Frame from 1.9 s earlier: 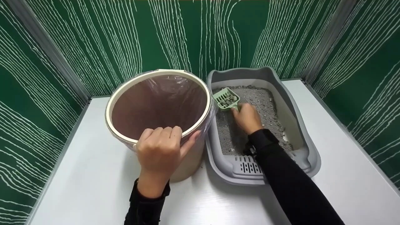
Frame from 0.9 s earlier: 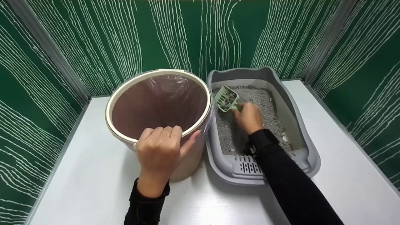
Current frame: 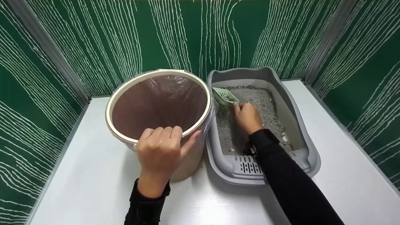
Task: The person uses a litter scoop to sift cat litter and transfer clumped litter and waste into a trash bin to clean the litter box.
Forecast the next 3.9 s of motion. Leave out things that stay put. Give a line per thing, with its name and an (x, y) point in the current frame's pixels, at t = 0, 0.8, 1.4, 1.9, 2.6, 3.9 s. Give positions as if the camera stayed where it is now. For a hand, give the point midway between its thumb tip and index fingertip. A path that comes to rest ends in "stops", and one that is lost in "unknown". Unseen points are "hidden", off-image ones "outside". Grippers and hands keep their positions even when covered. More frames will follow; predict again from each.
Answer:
green litter scoop: (226, 97) (240, 82) (198, 66) (175, 89) (176, 75) hidden
right hand: (243, 108) (255, 89) (222, 76) (201, 93) (209, 81) unknown

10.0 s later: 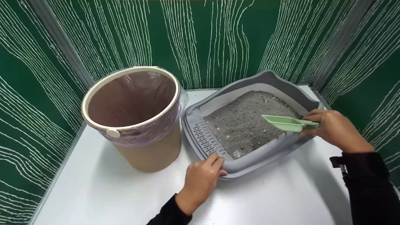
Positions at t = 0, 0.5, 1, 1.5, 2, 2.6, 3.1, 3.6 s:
green litter scoop: (286, 123) (278, 133) (278, 141) (280, 149) (280, 149) (280, 149) (280, 129) (283, 76)
gray litter box: (251, 126) (252, 126) (253, 129) (254, 134) stops
left hand: (234, 163) (214, 155) (210, 158) (208, 165) (176, 112) (170, 124) (170, 129) (169, 128)
right hand: (310, 128) (303, 139) (303, 147) (305, 154) (306, 154) (307, 154) (310, 136) (321, 79)

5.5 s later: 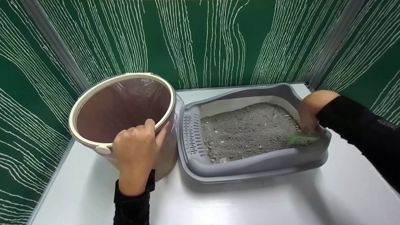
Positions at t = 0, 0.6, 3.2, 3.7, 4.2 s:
green litter scoop: (302, 139) (300, 143) hidden (276, 116) hidden
right hand: (323, 127) (312, 132) unknown

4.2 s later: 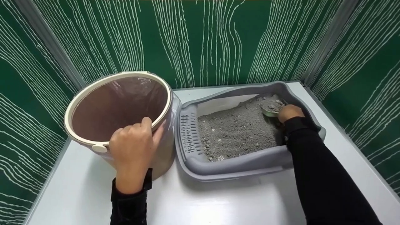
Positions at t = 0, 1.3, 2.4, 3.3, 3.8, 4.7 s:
green litter scoop: hidden (267, 102) (247, 109) (242, 108) (239, 114) (239, 116)

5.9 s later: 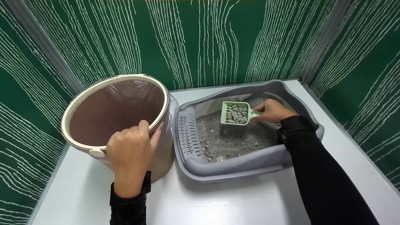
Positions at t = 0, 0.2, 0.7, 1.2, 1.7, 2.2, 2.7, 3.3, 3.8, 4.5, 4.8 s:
green litter scoop: (237, 114) (236, 114) (234, 117) (234, 117) (235, 118) (233, 101) (204, 72) (150, 90) (143, 96) (132, 104) (140, 79)
right hand: (260, 117) (257, 118) (255, 122) (256, 121) (258, 121) (256, 105) (231, 78) (180, 95) (174, 97) (163, 95) (177, 82)

